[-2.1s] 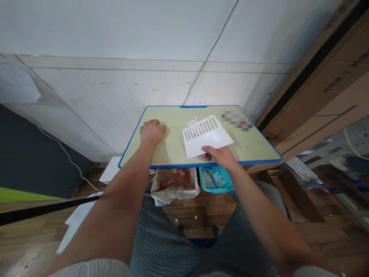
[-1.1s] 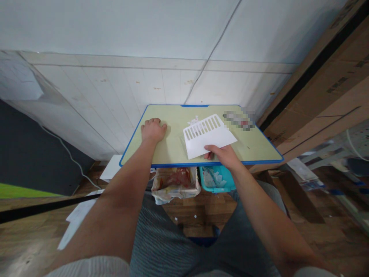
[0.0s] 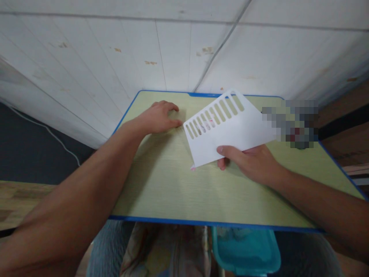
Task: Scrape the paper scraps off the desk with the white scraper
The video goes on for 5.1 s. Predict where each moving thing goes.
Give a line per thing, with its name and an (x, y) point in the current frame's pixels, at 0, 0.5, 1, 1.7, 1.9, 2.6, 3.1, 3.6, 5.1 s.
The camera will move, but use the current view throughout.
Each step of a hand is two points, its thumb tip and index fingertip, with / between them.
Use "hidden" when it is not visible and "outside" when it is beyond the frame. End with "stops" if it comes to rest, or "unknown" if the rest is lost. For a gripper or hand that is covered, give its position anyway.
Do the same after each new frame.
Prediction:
white slotted scraper: (226, 129) (237, 123) (234, 124) (248, 116) (238, 120) (240, 126) (231, 129) (221, 150) (266, 107)
pile of paper scraps: (206, 125) (206, 125) (206, 125) (207, 134) (207, 134) (207, 132) (207, 132) (207, 132) (204, 141)
small paper scrap: (193, 168) (193, 168) (193, 168) (193, 168) (193, 168) (204, 163) hidden hidden hidden
left hand: (179, 123)/(178, 113) (179, 118)/(178, 113) stops
right hand: (216, 149)/(225, 167) (221, 145)/(232, 160) (215, 146)/(225, 162) (226, 137)/(239, 151) (216, 142)/(228, 156) (222, 150)/(231, 157) (212, 155)/(224, 168) (209, 183)/(221, 197) (239, 136)/(252, 152)

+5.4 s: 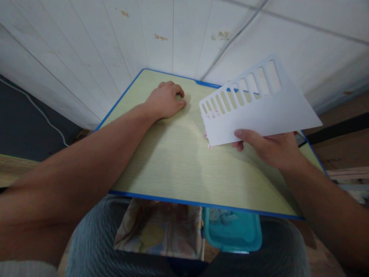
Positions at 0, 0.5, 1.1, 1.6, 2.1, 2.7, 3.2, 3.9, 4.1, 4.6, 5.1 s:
white slotted scraper: (257, 108) (241, 120) (226, 145) (231, 142) (238, 131) (256, 105) (254, 110) (277, 133) (295, 146) (275, 135) hidden
small paper scrap: hidden (213, 183) (226, 199) (233, 209) (233, 209) hidden hidden hidden hidden hidden hidden
left hand: (183, 102)/(183, 99) (184, 102)/(184, 99) (184, 101)/(181, 97) (184, 101)/(182, 97) (184, 101)/(182, 98) (184, 100)/(182, 98) (184, 102)/(184, 98) (182, 100)/(183, 98) (178, 99)/(178, 97) (158, 117)/(154, 109) (159, 125)/(154, 117)
right hand: (229, 132)/(245, 149) (227, 144)/(241, 152) (227, 170)/(234, 170) (236, 160)/(241, 163) (237, 157)/(244, 157) (236, 132)/(245, 142) (236, 128)/(248, 141) (251, 146)/(251, 156) (269, 156)/(267, 160) (253, 141)/(250, 147) unknown

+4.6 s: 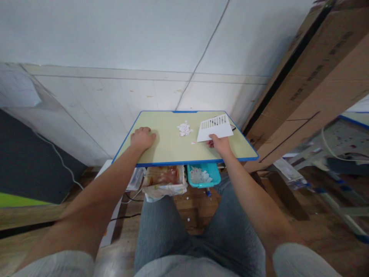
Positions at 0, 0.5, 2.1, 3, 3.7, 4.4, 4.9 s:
white slotted scraper: (215, 128) hidden (210, 130) (217, 133) (213, 132) (212, 141) (210, 145)

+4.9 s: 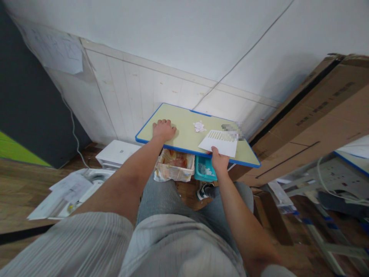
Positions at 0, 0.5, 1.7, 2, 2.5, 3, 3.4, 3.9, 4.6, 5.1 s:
white slotted scraper: (220, 143) hidden (214, 142) (214, 143) (232, 132) (229, 134) (226, 141) (226, 142) (218, 123) (212, 117)
small paper scrap: hidden hidden hidden hidden hidden (207, 144) (208, 159) (211, 165) hidden hidden
left hand: (173, 127)/(170, 124) (173, 127)/(169, 125) (174, 127)/(170, 125) (174, 127)/(170, 125) (175, 123)/(172, 122) (177, 113)/(176, 112) (177, 117)/(176, 114) (177, 118)/(176, 116) stops

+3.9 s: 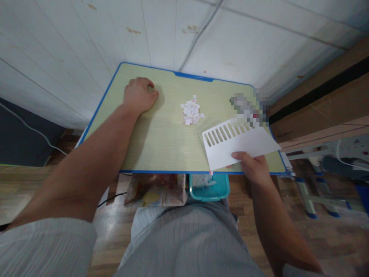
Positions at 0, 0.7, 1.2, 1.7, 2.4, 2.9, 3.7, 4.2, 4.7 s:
white slotted scraper: (238, 143) (226, 109) (214, 95) (213, 103) (221, 97) (232, 114) (237, 130) (241, 143) (236, 124)
pile of paper scraps: (191, 112) (191, 112) (188, 113) (188, 114) (201, 117) (199, 113) stops
right hand: (230, 154)/(234, 161) (211, 121)/(212, 123) (206, 110)/(208, 112) (205, 113)/(206, 113) (212, 105)/(214, 103) (218, 128)/(219, 134) (224, 142)/(225, 153) (232, 153)/(237, 162) (222, 134)/(222, 143)

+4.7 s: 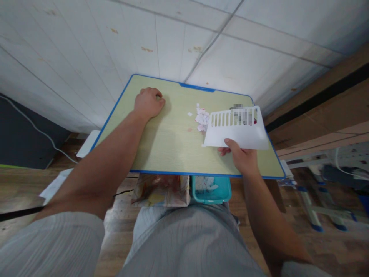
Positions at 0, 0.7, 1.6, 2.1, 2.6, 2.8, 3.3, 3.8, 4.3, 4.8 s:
white slotted scraper: (236, 129) (243, 145) (222, 114) (223, 127) (221, 127) (216, 134) (233, 136) (226, 140) (218, 146) (218, 144)
right hand: (223, 139)/(224, 147) (231, 155)/(236, 170) (208, 122)/(208, 127) (210, 136)/(212, 143) (209, 137)/(209, 146) (206, 144)/(208, 161) (216, 142)/(214, 158) (214, 148)/(212, 160) (205, 156)/(207, 171) (205, 154)/(204, 171)

